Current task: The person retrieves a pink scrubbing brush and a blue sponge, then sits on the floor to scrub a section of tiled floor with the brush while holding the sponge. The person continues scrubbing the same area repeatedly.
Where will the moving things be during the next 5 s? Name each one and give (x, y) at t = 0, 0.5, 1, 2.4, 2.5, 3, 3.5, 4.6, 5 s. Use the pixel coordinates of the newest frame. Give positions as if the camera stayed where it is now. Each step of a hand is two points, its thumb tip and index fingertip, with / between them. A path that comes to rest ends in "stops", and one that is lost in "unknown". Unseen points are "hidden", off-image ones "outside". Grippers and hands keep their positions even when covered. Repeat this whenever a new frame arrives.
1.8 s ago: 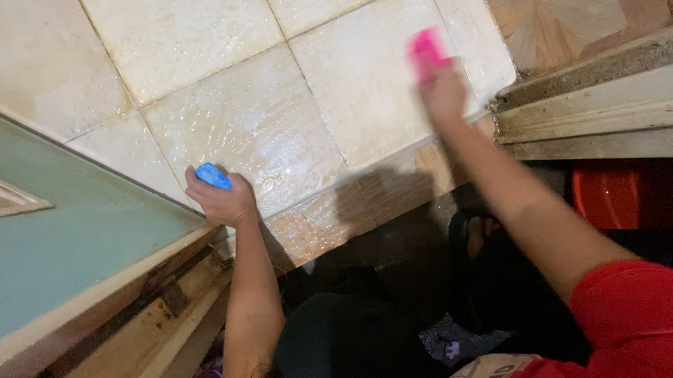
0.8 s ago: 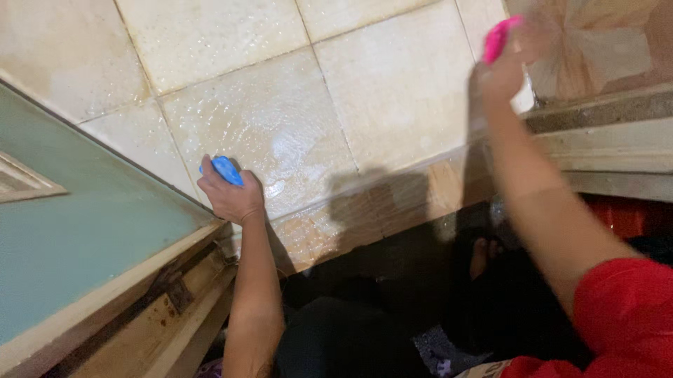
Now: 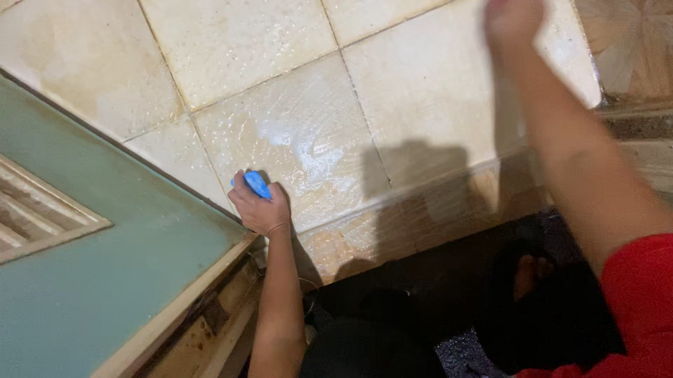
pink scrubbing brush: (498, 5) (241, 77) outside (325, 186) (398, 148) (389, 177) (533, 101) (382, 128) (410, 94)
blue sponge: (257, 185) (258, 182) (256, 184) (257, 200) (251, 201) (327, 180) (302, 186) (290, 216) (289, 215)
left hand: (268, 185)/(236, 171) (270, 182)/(242, 169) (267, 184)/(240, 170) (273, 202)/(246, 191) (269, 205)/(241, 193) (316, 155)/(324, 153) (313, 193)/(295, 175) (307, 217)/(264, 206) (305, 221)/(270, 205)
right hand: outside/(492, 1) (270, 92)/(254, 72) outside (346, 199)/(336, 179) (409, 160)/(411, 173) (383, 198)/(403, 155) (515, 128)/(546, 105) (381, 147)/(404, 127) (412, 112)/(424, 95)

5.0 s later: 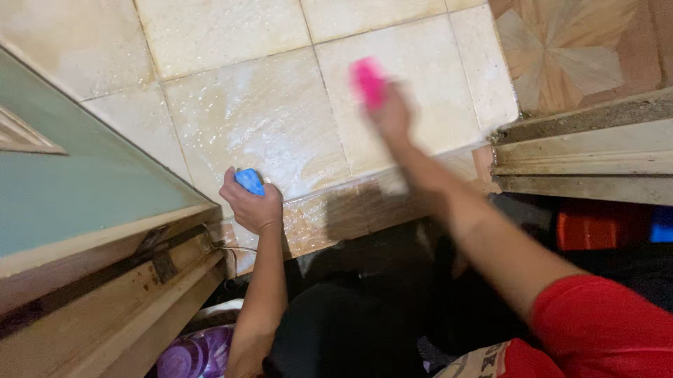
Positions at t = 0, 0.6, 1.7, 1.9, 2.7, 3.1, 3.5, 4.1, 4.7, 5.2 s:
pink scrubbing brush: (369, 85) (309, 106) (415, 114) (485, 101) (471, 91) (284, 153) (476, 78) (314, 93) (284, 78) outside
right hand: (370, 101)/(381, 88) (299, 119)/(321, 96) (409, 114)/(413, 126) (467, 107)/(489, 97) (452, 96)/(483, 90) (295, 166)/(290, 142) (463, 91)/(481, 80) (321, 113)/(327, 84) (300, 90)/(290, 69) (460, 10)/outside

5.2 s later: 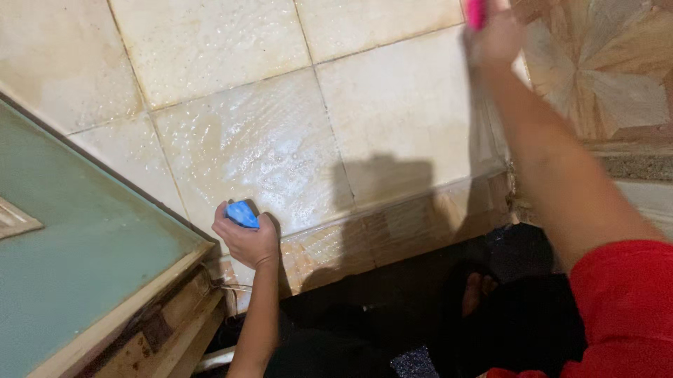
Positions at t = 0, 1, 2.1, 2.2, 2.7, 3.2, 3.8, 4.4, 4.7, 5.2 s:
pink scrubbing brush: (476, 14) (443, 194) (276, 176) (261, 168) (464, 73) (140, 129) (199, 182) (444, 47) (226, 155) (444, 72)
blue sponge: (243, 214) (240, 219) (237, 226) (237, 224) (243, 224) (239, 226) stops
left hand: (259, 218)/(225, 205) (254, 222)/(220, 210) (253, 227)/(216, 216) (254, 228)/(216, 216) (259, 230)/(223, 216) (253, 226)/(219, 218) (248, 229)/(208, 222) stops
right hand: (474, 27)/(489, 11) (441, 197)/(451, 186) (288, 190)/(264, 164) (280, 190)/(259, 165) (457, 79)/(471, 69) (165, 141)/(125, 122) (225, 190)/(187, 179) (433, 61)/(451, 32) (246, 167)/(218, 147) (433, 92)/(449, 55)

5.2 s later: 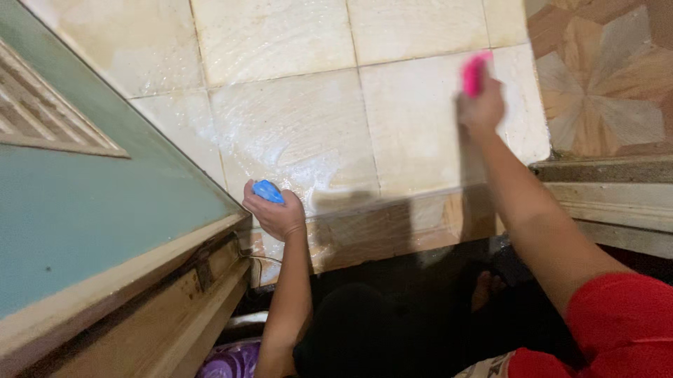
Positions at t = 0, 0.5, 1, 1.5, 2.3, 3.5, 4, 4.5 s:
pink scrubbing brush: (474, 77) (294, 166) (457, 143) (405, 159) (340, 170) (441, 155) (320, 174) (492, 141)
right hand: (462, 94)/(481, 61) (308, 187)/(300, 158) (446, 167)/(468, 136) (398, 167)/(408, 145) (343, 185)/(350, 174) (430, 159)/(439, 159) (322, 186)/(330, 178) (470, 154)/(509, 136)

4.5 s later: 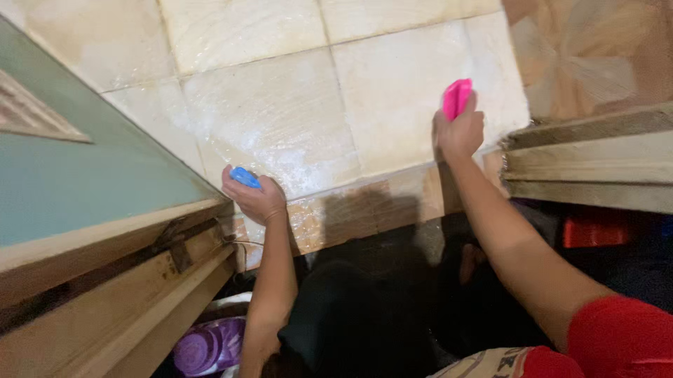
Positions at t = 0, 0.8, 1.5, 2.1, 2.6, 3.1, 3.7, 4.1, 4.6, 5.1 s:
pink scrubbing brush: (456, 101) (416, 161) (350, 211) (311, 216) (464, 166) (433, 181) (312, 215) (385, 146) (458, 137) (314, 181)
blue sponge: (245, 177) (312, 180) (236, 209) (254, 220) (250, 221) (247, 224) (260, 223) (275, 220) (279, 226) (271, 229)
left hand: (256, 183)/(224, 168) (330, 182)/(315, 169) (249, 204)/(219, 195) (269, 210)/(237, 204) (268, 211)/(232, 206) (262, 218)/(228, 211) (274, 220)/(235, 211) (289, 217)/(254, 207) (291, 219)/(260, 213) (286, 222)/(248, 219)
right hand: (437, 117)/(472, 94) (406, 177)/(414, 179) (348, 223)/(361, 206) (325, 228)/(330, 209) (453, 171)/(469, 164) (425, 187)/(444, 173) (312, 228)/(324, 198) (355, 155)/(368, 152) (412, 129)/(423, 137) (282, 195)/(289, 192)

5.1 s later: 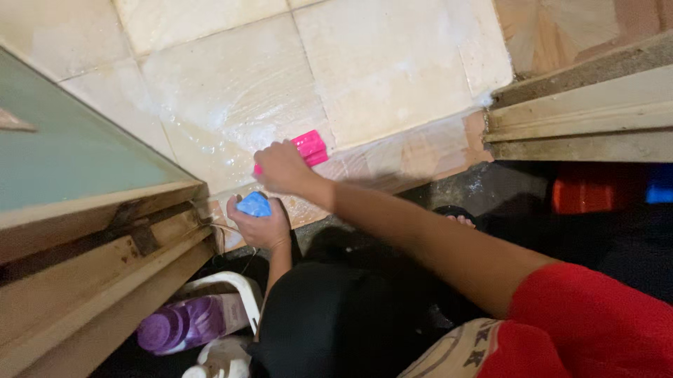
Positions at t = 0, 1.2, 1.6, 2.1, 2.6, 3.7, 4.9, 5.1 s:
pink scrubbing brush: (294, 154) (279, 117) (364, 67) (299, 94) (382, 60) (250, 126) outside (494, 1)
right hand: (263, 171)/(270, 167) (273, 125)/(280, 112) (345, 85)/(354, 52) (294, 111)/(297, 77) (374, 72)/(397, 50) (267, 136)/(255, 112) outside (480, 24)/outside

